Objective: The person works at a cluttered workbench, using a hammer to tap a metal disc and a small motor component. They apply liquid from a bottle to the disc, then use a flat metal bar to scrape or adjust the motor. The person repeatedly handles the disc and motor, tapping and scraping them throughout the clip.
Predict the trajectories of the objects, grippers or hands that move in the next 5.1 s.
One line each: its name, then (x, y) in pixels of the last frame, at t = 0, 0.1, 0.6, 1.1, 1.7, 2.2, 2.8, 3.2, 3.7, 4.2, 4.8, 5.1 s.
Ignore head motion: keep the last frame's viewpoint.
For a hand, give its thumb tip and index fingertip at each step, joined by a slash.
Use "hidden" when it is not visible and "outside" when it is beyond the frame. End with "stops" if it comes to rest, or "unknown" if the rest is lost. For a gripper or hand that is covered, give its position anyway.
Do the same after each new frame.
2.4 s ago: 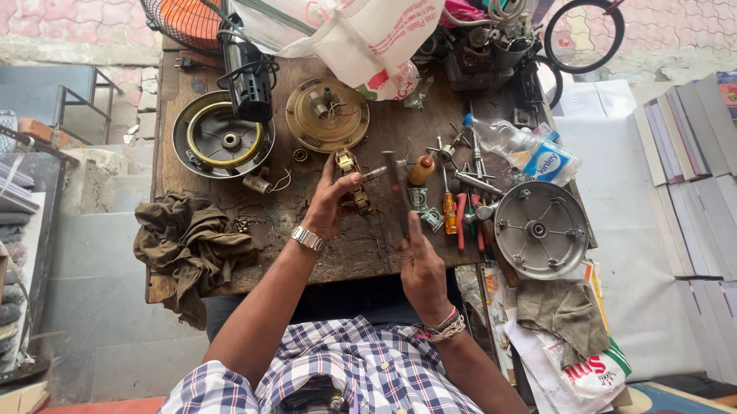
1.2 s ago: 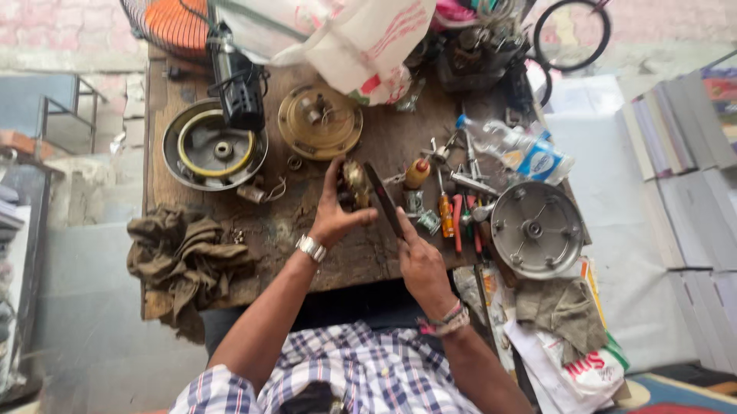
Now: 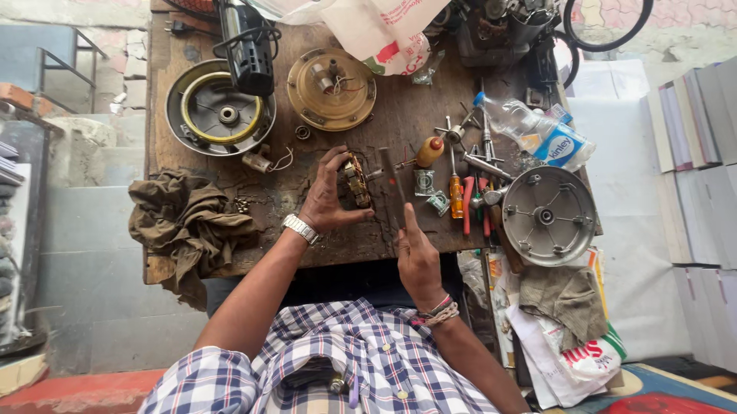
flat metal file: (396, 202) (393, 205) (415, 209) (443, 244) (403, 214) (403, 214) (403, 214) (403, 214) (403, 214) (405, 219) (421, 235) (429, 250)
fan motor stator with shaft: (355, 183) (355, 183) (359, 183) (343, 191) (341, 191) (349, 193) (349, 193) (349, 193) (349, 195) (351, 193) (347, 183) (351, 183)
left hand: (369, 217)/(347, 154) (369, 217)/(346, 153) (373, 216)/(353, 155) (348, 223)/(332, 158) (350, 222)/(330, 159) (354, 226)/(352, 166) (353, 224)/(354, 169) (348, 226)/(348, 160) (349, 227)/(351, 174) (363, 227)/(345, 153) (357, 215)/(346, 150) (364, 219)/(352, 154)
right hand: (399, 234)/(409, 205) (399, 234)/(408, 204) (413, 234)/(426, 203) (441, 265)/(448, 239) (402, 180)/(402, 171) (402, 164)/(398, 166) (406, 162)/(402, 165) (403, 164)/(398, 166) (406, 165)/(400, 167) (411, 244)/(421, 223) (429, 263)/(437, 245) (432, 280)/(434, 261)

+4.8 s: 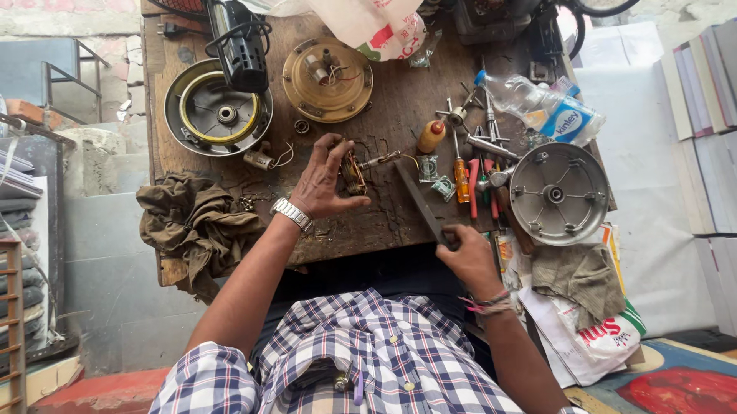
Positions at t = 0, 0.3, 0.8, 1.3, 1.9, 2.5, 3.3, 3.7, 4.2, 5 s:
flat metal file: (431, 219) (440, 233) (394, 193) (384, 192) (400, 192) (407, 183) (417, 191) (409, 192) (381, 193) (412, 186)
fan motor stator with shaft: (354, 171) (358, 171) (359, 174) (361, 173) (363, 176) (361, 175) (367, 188) (365, 181) (359, 179) (363, 186)
left hand: (366, 203)/(350, 139) (373, 207)/(357, 142) (373, 208)/(348, 138) (375, 207)/(349, 138) (370, 209)/(359, 149) (374, 208)/(355, 149) (380, 217)/(364, 157) (377, 217)/(365, 166) (371, 212)/(353, 164) (380, 214)/(354, 155)
right hand: (441, 247)/(448, 228) (445, 263)/(447, 244) (402, 230)/(406, 196) (399, 224)/(397, 191) (408, 228)/(412, 197) (407, 222)/(418, 194) (418, 226)/(429, 196) (411, 226)/(420, 195) (398, 224)/(395, 192) (418, 219)/(427, 188)

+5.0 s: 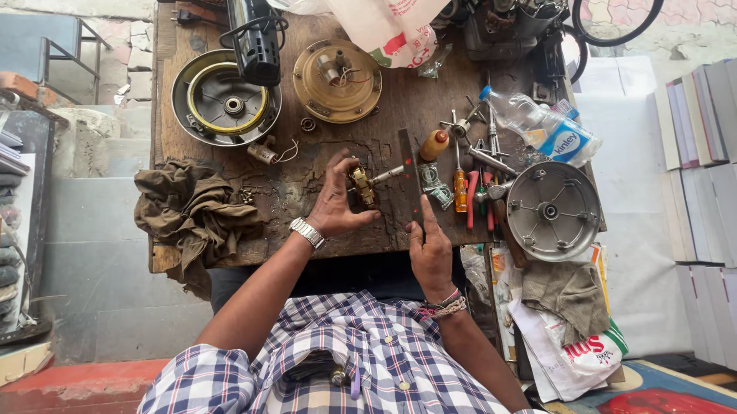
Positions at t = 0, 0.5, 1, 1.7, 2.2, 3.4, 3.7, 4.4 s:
flat metal file: (413, 189) (402, 173) (381, 183) (426, 190) (423, 205) (394, 191) (396, 191) (388, 202)
fan motor stator with shaft: (362, 187) (356, 171) (359, 171) (362, 182) (355, 176) (355, 177) (353, 175) (361, 181)
left hand: (376, 217)/(355, 156) (369, 204)/(351, 150) (370, 206)/(353, 152) (373, 203)/(357, 160) (371, 152)/(345, 147) (354, 146)/(336, 140) (356, 150)/(340, 136) (365, 156)/(353, 144)
right hand: (413, 225)/(425, 195) (404, 215)/(415, 187) (391, 218)/(393, 186) (420, 225)/(440, 196) (416, 230)/(417, 210) (395, 221)/(402, 188) (396, 224)/(402, 189) (396, 232)/(398, 194)

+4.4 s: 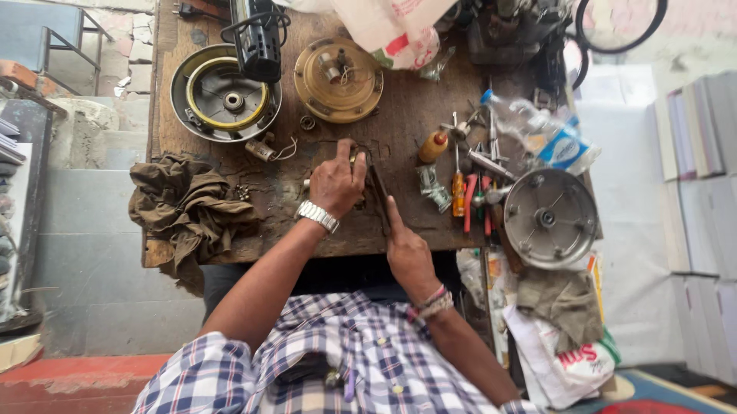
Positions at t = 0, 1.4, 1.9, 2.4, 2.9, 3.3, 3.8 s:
flat metal file: (383, 202) (385, 195) (408, 194) (386, 192) (399, 195) (401, 200) (390, 198)
left hand: (361, 155)/(349, 143) (360, 147)/(351, 132) (358, 157)/(339, 137) (354, 143)/(344, 133) (359, 155)/(355, 144) stops
right hand: (390, 233)/(393, 195) (393, 224)/(399, 191) (405, 222)/(421, 190) (390, 224)/(398, 188) (398, 220)/(413, 190) (402, 228)/(413, 194) (394, 229)/(401, 193)

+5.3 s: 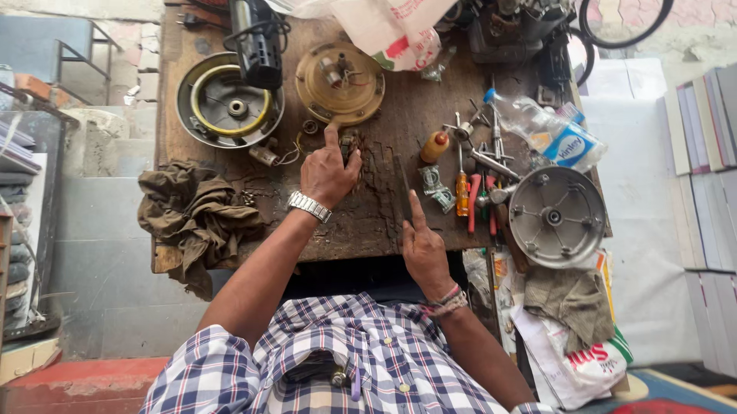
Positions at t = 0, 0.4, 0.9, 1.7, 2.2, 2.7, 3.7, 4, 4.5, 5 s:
flat metal file: (405, 195) (389, 193) (389, 196) (405, 203) (392, 200) (399, 195) (407, 183) (401, 164) (395, 170) (395, 170)
fan motor stator with shaft: (350, 164) (355, 171) (356, 173) (357, 176) (361, 172) (361, 171) (363, 173) (362, 172) (366, 169) (364, 163)
left hand: (354, 154)/(332, 124) (355, 155)/(342, 134) (354, 162)/(339, 140) (361, 154)/(341, 127) (362, 167)/(348, 135) (361, 165)/(351, 135) (366, 164)/(357, 135) (367, 168)/(359, 137) (370, 170)/(374, 140) (363, 162)/(367, 132)
right hand: (405, 226)/(417, 192) (396, 228)/(402, 191) (399, 223)/(406, 191) (407, 229)/(417, 195) (398, 227)/(405, 192) (402, 217)/(416, 189) (408, 207)/(418, 168) (400, 175)/(400, 162) (376, 167)/(373, 166) (369, 175)/(372, 163)

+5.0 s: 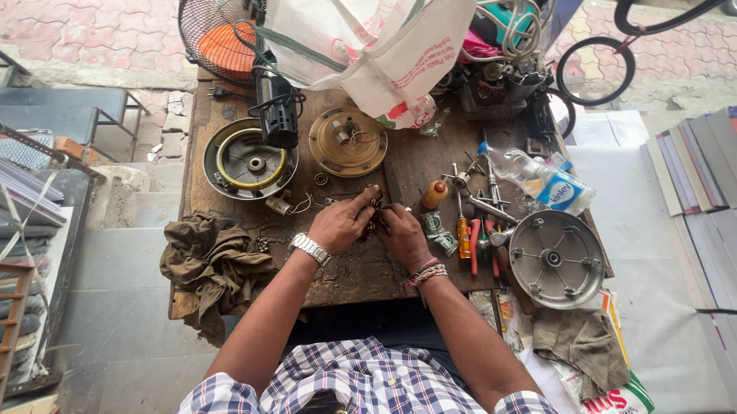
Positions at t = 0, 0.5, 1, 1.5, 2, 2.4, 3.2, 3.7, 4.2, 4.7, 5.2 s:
flat metal file: (401, 212) (402, 232) (415, 253) (419, 254) (403, 245) (396, 245) (415, 222) stops
fan motor stator with shaft: (372, 213) (373, 218) (369, 216) (368, 213) (371, 223) (371, 225) (371, 229) (367, 231) (367, 230) (375, 242) (379, 239)
left hand: (371, 212)/(375, 184) (384, 209)/(379, 183) (374, 195)/(366, 176) (370, 191)/(363, 175) (371, 193)/(361, 186) (374, 195)/(363, 185) (376, 207)/(366, 190) (375, 218)/(369, 197) (380, 224)/(369, 199) (363, 241)/(355, 213) (338, 261)/(329, 245)
right hand: (377, 224)/(380, 213) (398, 250)/(409, 230) (421, 262)/(417, 245) (413, 269)/(416, 255) (410, 277)/(414, 241) (406, 273)/(405, 240) (417, 252)/(418, 217) (376, 226)/(373, 228) (382, 234)/(383, 233) (357, 265)/(389, 212) (360, 254)/(399, 212)

